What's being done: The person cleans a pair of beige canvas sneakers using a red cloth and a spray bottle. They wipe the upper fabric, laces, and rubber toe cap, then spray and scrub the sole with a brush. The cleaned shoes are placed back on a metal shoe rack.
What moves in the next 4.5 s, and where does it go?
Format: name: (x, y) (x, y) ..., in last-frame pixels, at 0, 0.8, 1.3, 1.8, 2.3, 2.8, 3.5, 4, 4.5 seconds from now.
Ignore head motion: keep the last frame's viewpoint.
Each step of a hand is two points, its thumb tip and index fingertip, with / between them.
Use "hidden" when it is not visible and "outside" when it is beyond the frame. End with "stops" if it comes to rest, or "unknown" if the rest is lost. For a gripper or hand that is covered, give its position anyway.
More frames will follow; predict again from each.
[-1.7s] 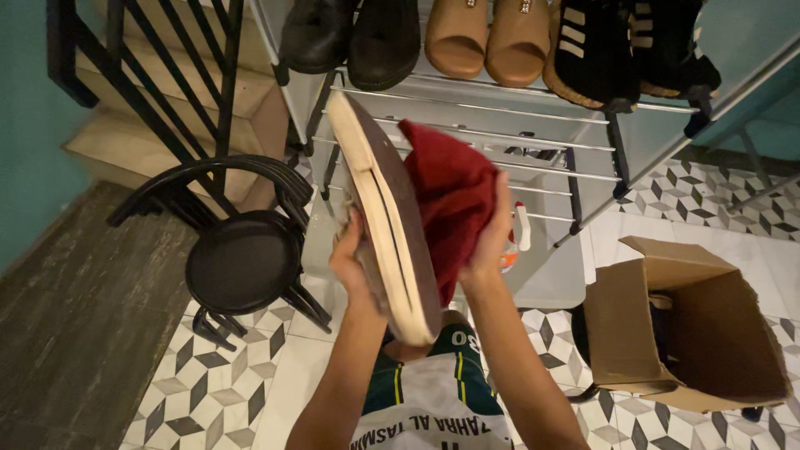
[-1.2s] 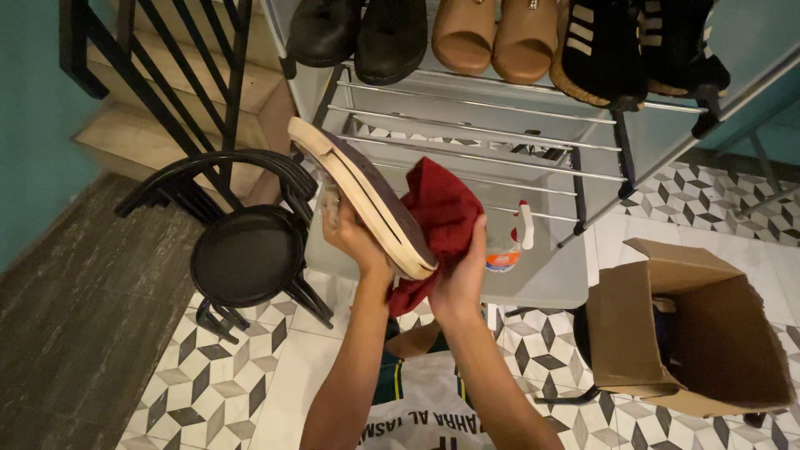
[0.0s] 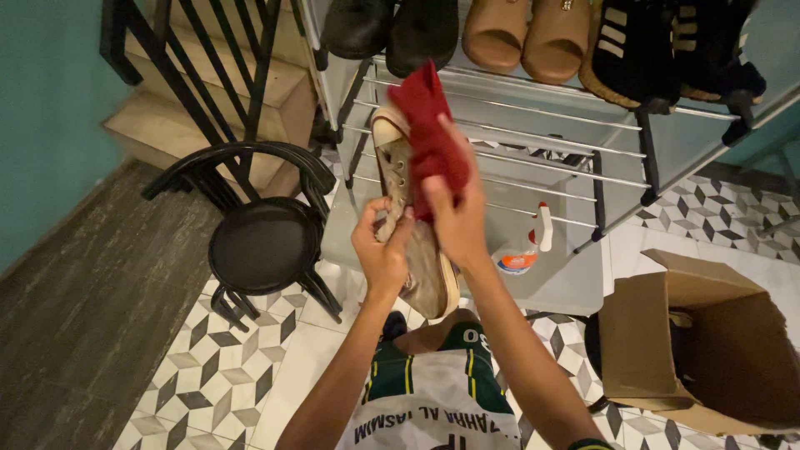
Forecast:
beige canvas high-top sneaker: (412, 225) (409, 202) (417, 206) (444, 251) (422, 291) (420, 303) (407, 208) (397, 33) outside
red cloth: (429, 140) (444, 255) (488, 322) (571, 188) (484, 222) (516, 240) (551, 232) (545, 216) (543, 208)
left hand: (409, 213)/(399, 209) (403, 208)/(394, 209) (417, 214)/(403, 213) (435, 279)/(431, 261) (427, 291)/(427, 274) (426, 290)/(417, 276) (399, 206)/(380, 188) outside outside
right hand: (430, 177)/(444, 127) (461, 297)/(448, 266) (549, 308)/(535, 292) (610, 206)/(606, 170) (473, 255)/(485, 229) (590, 251)/(539, 246) (652, 196)/(596, 201) (643, 173)/(606, 174) (634, 170)/(602, 163)

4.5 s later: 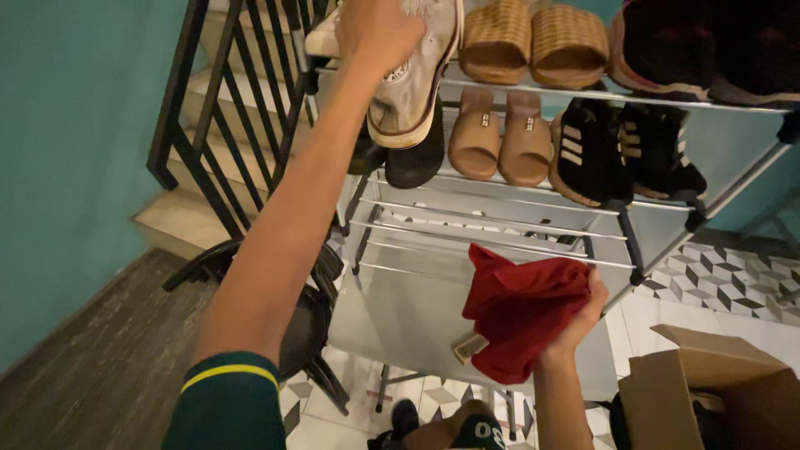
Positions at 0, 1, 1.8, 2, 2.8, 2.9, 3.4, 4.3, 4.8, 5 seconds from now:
beige canvas high-top sneaker: (415, 72) (432, 49) (383, 106) stops
red cloth: (522, 309) (517, 301) (460, 327) (445, 336) (444, 345) (444, 343) (449, 340) stops
spray bottle with white trigger: (524, 331) (524, 331) (524, 331) (524, 331) (524, 331) (524, 331) (524, 331) (521, 334) (502, 349) (491, 366)
left hand: (404, 20)/(397, 4) (451, 5)/(445, 1) (431, 286)/(437, 308) (433, 293)/(432, 311) (430, 298)/(430, 302) (430, 298)/(430, 306) (430, 291)/(430, 308) (440, 292)/(444, 300) (440, 292)/(439, 315) (441, 293)/(437, 318)
right hand: (599, 274)/(570, 268) (593, 268)/(561, 258) (484, 336)/(468, 312) (465, 330)/(462, 308) (476, 306)/(471, 302) (476, 306)/(471, 302) (527, 316)/(530, 307) (515, 316)/(527, 299) (491, 332)/(493, 317) (478, 337)/(478, 329)

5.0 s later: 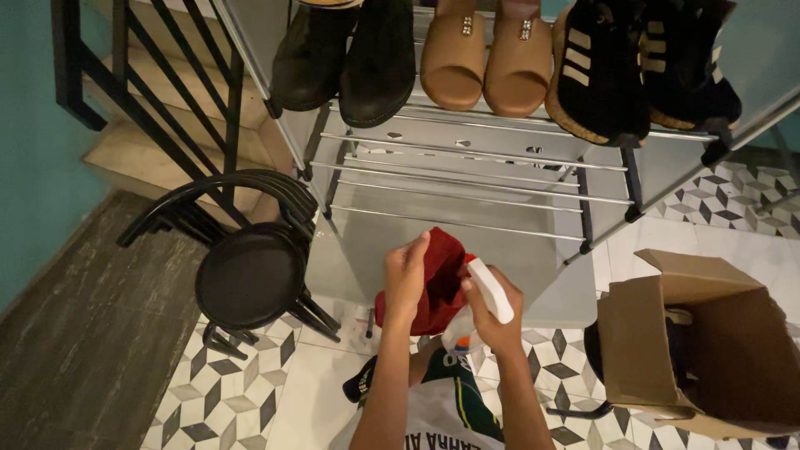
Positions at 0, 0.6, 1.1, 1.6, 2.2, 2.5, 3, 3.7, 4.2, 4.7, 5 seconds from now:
red cloth: (435, 281) (435, 284) (436, 288) (434, 287) (443, 289) (444, 289) (444, 293) (449, 290) (443, 290) (436, 290) (426, 293)
spray bottle with white trigger: (478, 310) (452, 322) (433, 341) (448, 335) (507, 279) (510, 282) (519, 284) (525, 325) stops
left hand: (425, 234)/(422, 260) (428, 236)/(426, 263) (431, 238)/(428, 268) (425, 239)/(425, 267) (423, 237)/(426, 263) (426, 236)/(425, 262) (428, 238)/(424, 266) (434, 240)/(446, 258) (413, 209)/(419, 239) (425, 203)/(442, 196) (417, 204)/(426, 205)
right hand: (465, 279)/(464, 271) (456, 283)/(458, 279) (453, 282)/(456, 277) (473, 273)/(478, 260) (497, 247)/(516, 234) (503, 246)/(528, 236) (503, 261)/(534, 247) (480, 277)/(466, 272) (504, 244)/(470, 229) (482, 243)/(458, 230) (475, 229)/(447, 216)

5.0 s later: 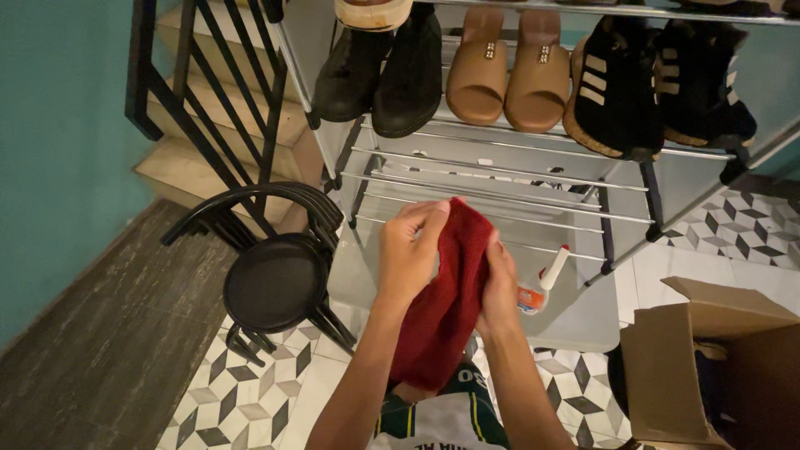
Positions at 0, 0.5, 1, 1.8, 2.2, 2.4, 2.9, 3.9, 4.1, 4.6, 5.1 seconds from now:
beige canvas high-top sneaker: (372, 14) (372, 14) (372, 14) outside outside (359, 20) (377, 196) (400, 230) (401, 234) (408, 230) (412, 233)
red cloth: (448, 294) (443, 285) (455, 281) (471, 284) (479, 284) (480, 286) (476, 246) (428, 313) (461, 297) (424, 294) (422, 336)
left hand: (443, 207)/(452, 209) (436, 200)/(434, 214) (386, 103)/(384, 86) outside outside (298, 11)/outside (317, 226)/(297, 197) (364, 254)/(346, 231) (361, 257)/(343, 233) (378, 254)/(363, 232) (372, 248)/(370, 235)
right hand: (497, 236)/(469, 224) (503, 239)/(461, 224) (518, 231)/(474, 212) (543, 233)/(497, 214) (550, 231)/(504, 211) (555, 230)/(517, 209) (539, 198)/(522, 183) (482, 245)/(459, 237) (527, 210)/(506, 193) (428, 272)/(421, 236) (477, 263)/(441, 253)

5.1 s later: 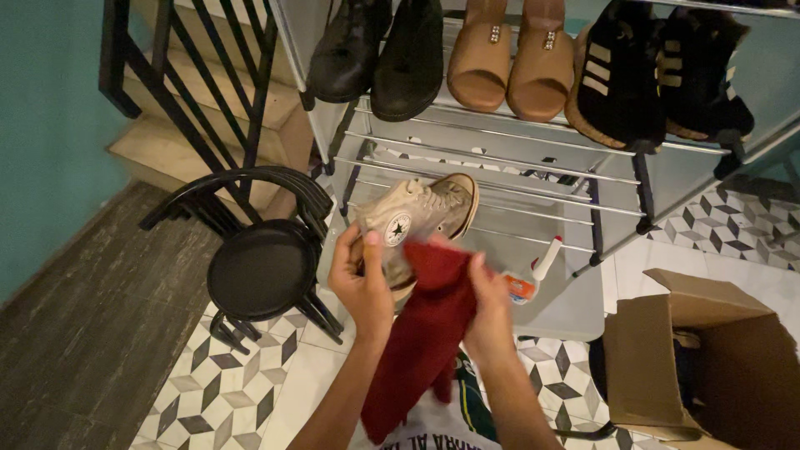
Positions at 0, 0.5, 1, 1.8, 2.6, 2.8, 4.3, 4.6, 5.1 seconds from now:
beige canvas high-top sneaker: (415, 222) (420, 229) (420, 228) (438, 236) (419, 251) (427, 246) (446, 256) stops
red cloth: (422, 328) (466, 273) (409, 323) (441, 257) (454, 300) (453, 255) (441, 345) (438, 349) (444, 336)
left hand: (372, 237)/(369, 224) (389, 242)/(383, 228) (378, 238)/(375, 226) (403, 244)/(403, 231) (393, 240)/(397, 233) (395, 236)/(398, 230) (444, 255)/(438, 249) (443, 252)/(429, 239) (439, 263)/(423, 246)
right hand: (480, 254)/(442, 244) (432, 250)/(437, 207) (447, 273)/(412, 262) (430, 280)/(421, 229) (491, 240)/(470, 242) (449, 265)/(448, 230) (483, 268)/(462, 256) (470, 275)/(458, 260) (477, 264)/(463, 257)

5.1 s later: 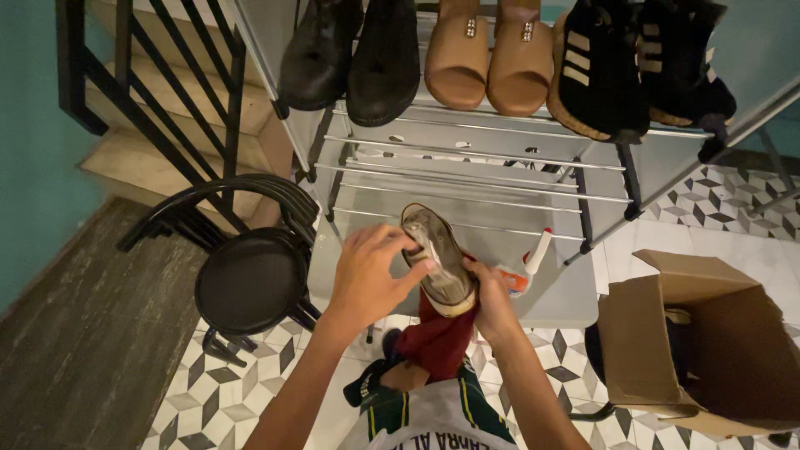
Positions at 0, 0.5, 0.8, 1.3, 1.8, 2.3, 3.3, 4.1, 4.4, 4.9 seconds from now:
beige canvas high-top sneaker: (438, 259) (436, 262) (415, 283) (408, 256) (410, 259) (395, 266) (413, 258) (407, 247) (404, 253) (417, 258)
red cloth: (440, 335) (452, 306) (472, 264) (457, 274) (432, 300) (420, 278) (437, 292) (441, 311) (472, 271) (436, 331)
left hand: (429, 265)/(412, 249) (417, 243)/(404, 245) (395, 236)/(388, 253) (382, 236)/(387, 240) (389, 251)/(405, 249) (397, 258)/(402, 248) (386, 279)/(407, 241) (355, 258)/(386, 225) (327, 246)/(384, 216) (315, 215)/(393, 200)
right hand: (469, 260)/(454, 255) (479, 229)/(456, 233) (512, 225)/(483, 225) (476, 234)/(470, 224) (441, 234)/(437, 205) (418, 261)/(410, 231) (449, 246)/(438, 214) (506, 253)/(476, 249) (528, 234)/(504, 231) (452, 248)/(455, 223)

